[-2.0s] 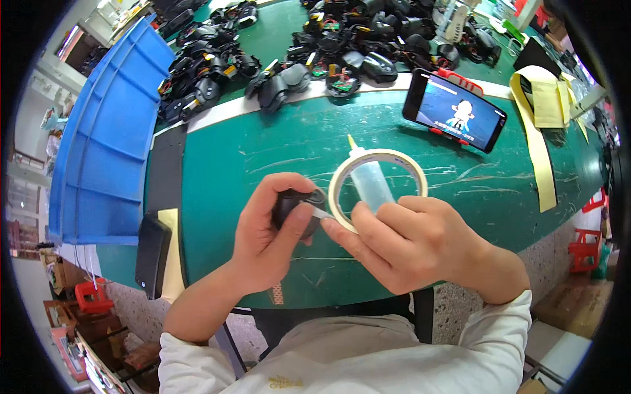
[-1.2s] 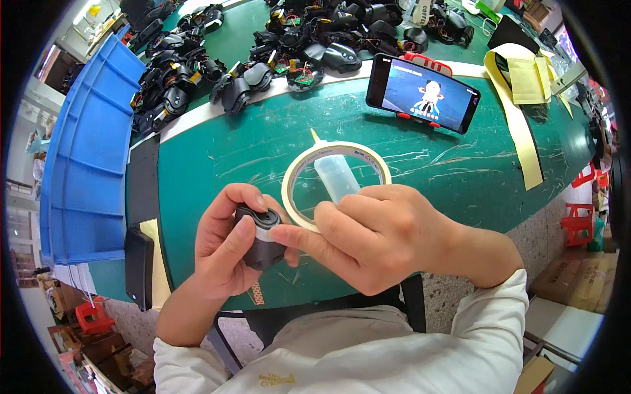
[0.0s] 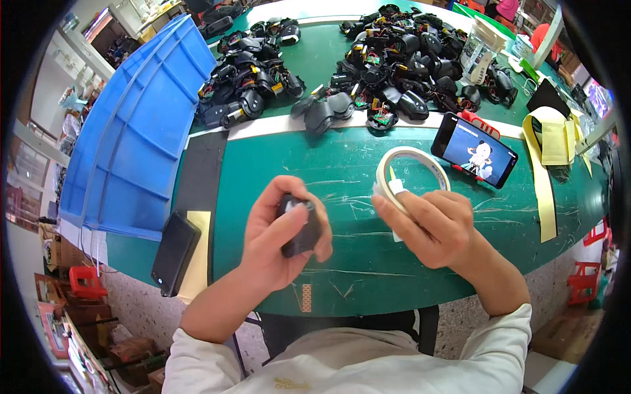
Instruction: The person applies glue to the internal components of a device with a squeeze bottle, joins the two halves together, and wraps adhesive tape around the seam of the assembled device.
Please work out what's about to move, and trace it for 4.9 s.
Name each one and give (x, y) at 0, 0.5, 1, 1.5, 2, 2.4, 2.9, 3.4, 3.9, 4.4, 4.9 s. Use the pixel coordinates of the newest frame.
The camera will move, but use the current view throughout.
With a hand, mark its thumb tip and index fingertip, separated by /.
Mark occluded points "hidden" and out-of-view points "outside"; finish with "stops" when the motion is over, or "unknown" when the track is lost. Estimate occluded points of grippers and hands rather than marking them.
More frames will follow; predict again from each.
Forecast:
black plastic device: (299, 226) (334, 231) (332, 231) (323, 237) (326, 253) (338, 258) (343, 229) (339, 229) (328, 236) (335, 232) (326, 219)
roll of white tape: (412, 183) (391, 222) (396, 217) (392, 216) (390, 217) (388, 225) (402, 209) (396, 207) (393, 212) (403, 206) (411, 198)
left hand: (287, 201)/(297, 193) (334, 213)/(345, 202) (340, 221)/(343, 206) (343, 238)/(332, 210) (323, 252)/(327, 220) (349, 300)/(341, 220) (352, 248)/(349, 192) (335, 231)/(344, 196) (338, 233)/(332, 204) (325, 207)/(334, 199) (336, 213)/(327, 195)
right hand: (404, 212)/(387, 195) (383, 252)/(406, 266) (387, 249)/(402, 266) (378, 256)/(366, 255) (376, 259)/(359, 245) (368, 266)/(362, 254) (378, 243)/(361, 229) (377, 247)/(358, 229) (371, 250)/(362, 236) (380, 239)/(373, 224) (386, 238)/(379, 227)

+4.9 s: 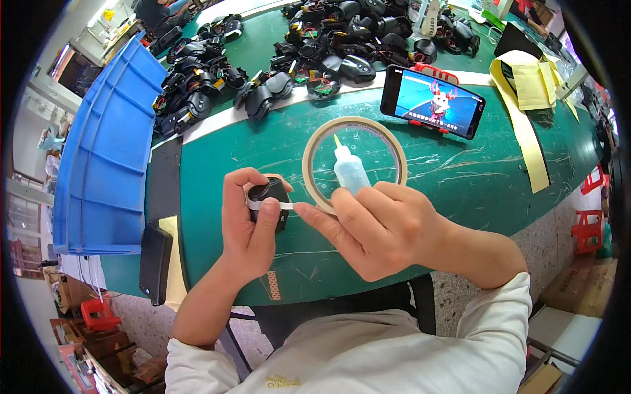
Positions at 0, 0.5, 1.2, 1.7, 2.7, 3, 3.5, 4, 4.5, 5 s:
black plastic device: (268, 204) (271, 215) (277, 211) (277, 223) (265, 205) (271, 206) (270, 224) (278, 238) (276, 248) (283, 203)
roll of white tape: (354, 165) (350, 162) (359, 162) (354, 160) (355, 165) (354, 165) (335, 185) (331, 193) (332, 194) (341, 170)
left hand: (276, 195)/(266, 179) (268, 195)/(267, 185) (254, 185)/(274, 180) (276, 205)/(273, 190) (263, 194)/(266, 166) (263, 198)/(259, 161) (295, 252)/(276, 175) (299, 250)/(292, 179) (298, 269)/(296, 175) (301, 216)/(286, 176)
right hand: (335, 213)/(321, 203) (320, 208)/(329, 196) (328, 207)/(330, 197) (330, 212)/(322, 197) (338, 204)/(325, 193) (337, 204)/(315, 191) (314, 227)/(308, 213) (316, 245)/(303, 234) (317, 251)/(288, 241) (318, 220)/(323, 209)

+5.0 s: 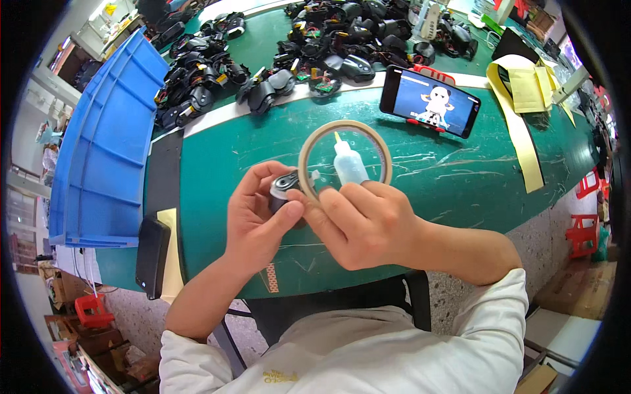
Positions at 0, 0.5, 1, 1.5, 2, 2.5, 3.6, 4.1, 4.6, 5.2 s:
black plastic device: (287, 195) (290, 195) (273, 199) (265, 203) (262, 205) (262, 209) (263, 206) (269, 222) (279, 339) (302, 343)
roll of white tape: (345, 164) (360, 167) (360, 172) (364, 172) (365, 173) (358, 179) (365, 158) (346, 169) (351, 290) (474, 190)
left hand: (305, 208)/(290, 169) (284, 195)/(293, 163) (278, 187)/(281, 168) (271, 193)/(270, 171) (283, 213)/(259, 188) (283, 223)/(271, 195) (271, 198)/(272, 179) (265, 216)/(277, 193) (268, 393)/(294, 358) (263, 344)/(287, 294)
right hand: (321, 212)/(326, 202) (340, 204)/(314, 191) (344, 206)/(316, 193) (347, 208)/(319, 196) (345, 208)/(322, 198) (353, 212)/(312, 193) (341, 205)/(319, 192) (326, 216)/(325, 209) (351, 338)/(353, 327) (439, 255)/(465, 229)

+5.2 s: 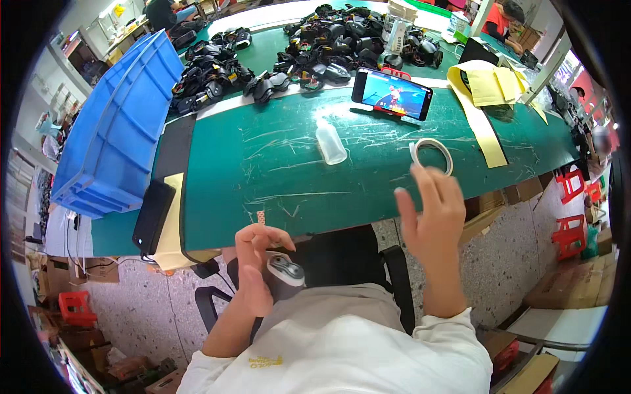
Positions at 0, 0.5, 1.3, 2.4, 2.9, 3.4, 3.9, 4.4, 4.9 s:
black plastic device: (284, 275) (327, 277) (335, 292) (257, 211) hidden hidden hidden hidden hidden
left hand: (248, 264)/(273, 232) (320, 274)/(332, 264) (335, 293)/(332, 270) (249, 231)/(233, 191) (83, 162)/(86, 154) (62, 119)/(62, 108) (430, 258)/(440, 212) (409, 265)/(393, 163) (427, 319)/(458, 237)
right hand: (398, 191)/(417, 170) (319, 297)/(343, 280) (337, 308)/(341, 282) (350, 194)/(360, 206) (356, 189)/(372, 195) (354, 186)/(369, 191) unknown

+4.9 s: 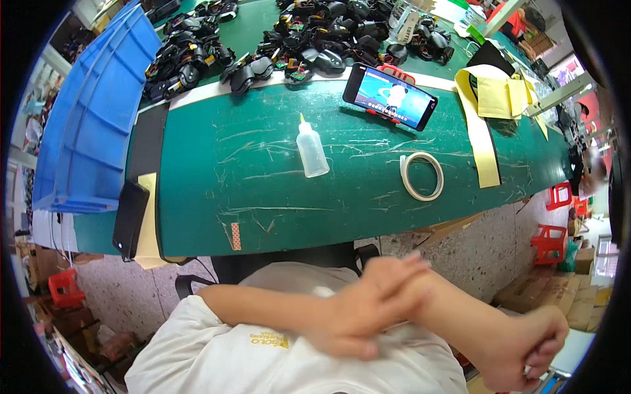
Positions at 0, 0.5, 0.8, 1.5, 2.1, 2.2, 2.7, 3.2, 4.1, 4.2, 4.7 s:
left hand: (381, 360)/(428, 284) (202, 199)/(182, 176) (211, 198)/(199, 174) (210, 191)/(204, 182) (200, 188)/(198, 184) (197, 191)/(195, 187) (202, 197)/(200, 192) (196, 202)/(196, 200) (303, 75)/(287, 55) (309, 74)/(284, 56) (308, 78)/(280, 66)
right hand: (551, 376)/(530, 369) (404, 197)/(423, 189) (408, 193)/(427, 188) (433, 175)/(437, 190) (424, 175)/(433, 191) (423, 176)/(432, 191) (435, 178)/(438, 190) stops

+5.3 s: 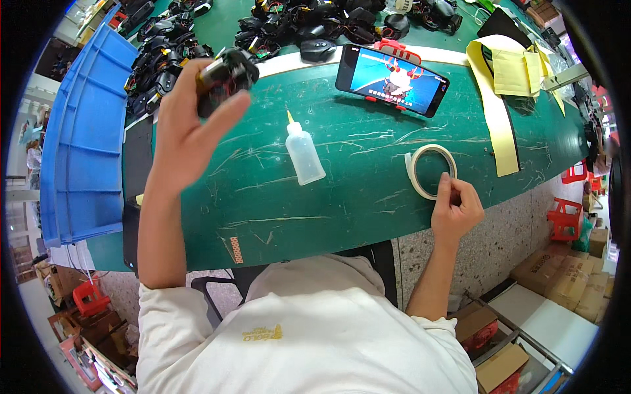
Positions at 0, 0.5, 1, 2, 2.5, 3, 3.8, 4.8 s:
translucent glue squeeze bottle: (305, 156) (305, 156) (305, 156) (305, 156) (305, 156) (380, 191) (404, 205) (390, 268)
open black device with circuit board: (227, 81) (324, 268) (320, 252) (297, 247) (272, 253) (256, 227) (300, 233) (291, 238)
left hand: (247, 95)/(228, 79) (342, 288)/(341, 240) (337, 278)/(343, 228) (312, 275)/(311, 207) (260, 239)/(275, 217) (249, 210)/(259, 197) (301, 230)/(304, 215) (233, 236)/(296, 217)
right hand: (449, 175)/(451, 183) (338, 248)/(337, 239) (346, 246)/(340, 239) (347, 247)/(355, 231) (330, 153)/(292, 153) (349, 188)/(386, 151) (400, 220)/(402, 174) (351, 305)/(392, 233)

